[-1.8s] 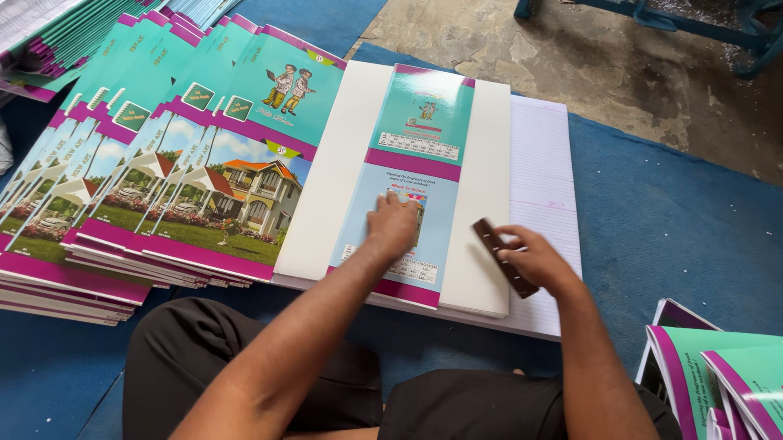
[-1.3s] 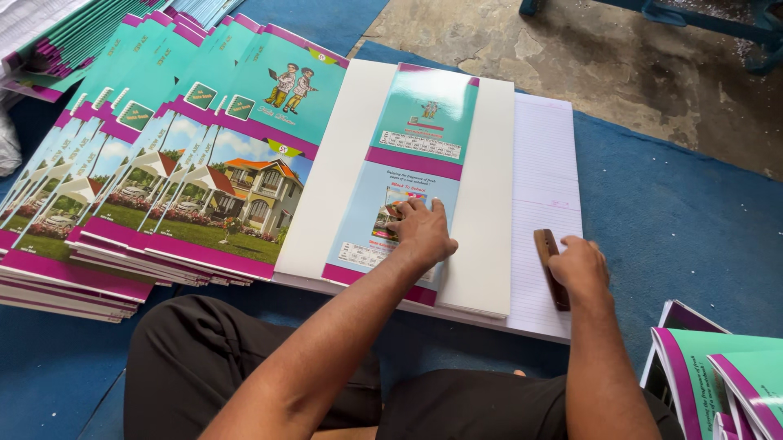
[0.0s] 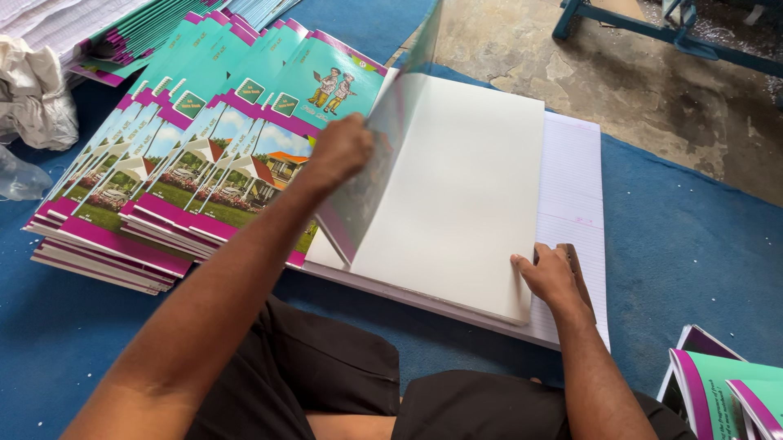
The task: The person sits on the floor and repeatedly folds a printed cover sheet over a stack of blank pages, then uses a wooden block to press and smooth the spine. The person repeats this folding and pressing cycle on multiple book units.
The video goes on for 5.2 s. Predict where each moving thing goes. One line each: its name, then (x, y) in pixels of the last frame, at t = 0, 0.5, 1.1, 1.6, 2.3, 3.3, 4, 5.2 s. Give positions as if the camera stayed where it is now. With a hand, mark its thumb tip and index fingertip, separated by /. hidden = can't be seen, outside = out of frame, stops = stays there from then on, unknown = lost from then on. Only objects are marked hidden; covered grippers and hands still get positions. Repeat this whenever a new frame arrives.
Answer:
teal and magenta printed cover sheet: (382, 149) (321, 136) (301, 140) (294, 130) stops
teal and magenta printed cover sheet: (447, 196) (447, 196) (447, 196) (447, 196) (447, 196) (437, 161) (439, 168) (447, 157)
left hand: (365, 132)/(359, 134) (266, 132)/(268, 132) (236, 146)/(233, 142) (269, 175)/(256, 159) (366, 223)/(337, 188) (345, 183)/(331, 180) (352, 201)/(347, 193) (387, 199)/(392, 179)
right hand: (514, 256)/(530, 253) (516, 256)/(532, 252) (513, 254)/(532, 250) (515, 248)/(544, 243) (510, 242)/(545, 236) (530, 229)/(533, 220) (551, 228)/(550, 222) (490, 193)/(492, 160)

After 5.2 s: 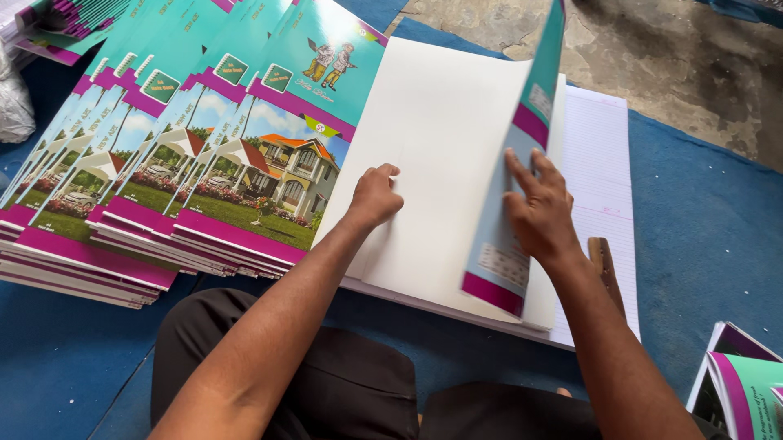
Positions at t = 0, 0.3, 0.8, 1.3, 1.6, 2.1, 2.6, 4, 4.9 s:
brown wooden block: (607, 279) (607, 279) (607, 279) (607, 279) (607, 279) (607, 279) (607, 279) (607, 279) (501, 204)
teal and magenta printed cover sheet: (489, 177) (480, 156) (459, 151) (455, 161) stops
left hand: (393, 196)/(397, 173) (419, 163)/(409, 184) (411, 172)/(401, 179) (408, 186)/(384, 164) (399, 183)/(384, 165) (394, 176)/(393, 163) (427, 194)/(428, 179) (432, 219)/(439, 173) (430, 219)/(438, 174)
right hand: (511, 194)/(513, 156) (449, 194)/(458, 160) (449, 161)/(474, 119) (437, 174)/(467, 129) (435, 176)/(464, 132) (433, 177)/(463, 135) (445, 176)/(459, 141) (574, 229)/(596, 213) (506, 217)/(496, 191)

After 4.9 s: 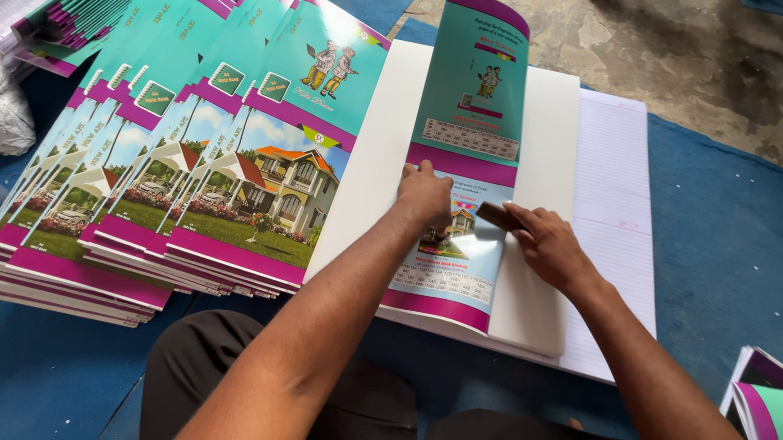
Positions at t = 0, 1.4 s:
brown wooden block: (511, 222) (533, 67)
right hand: (517, 233)/(507, 204) (536, 85)/(542, 65)

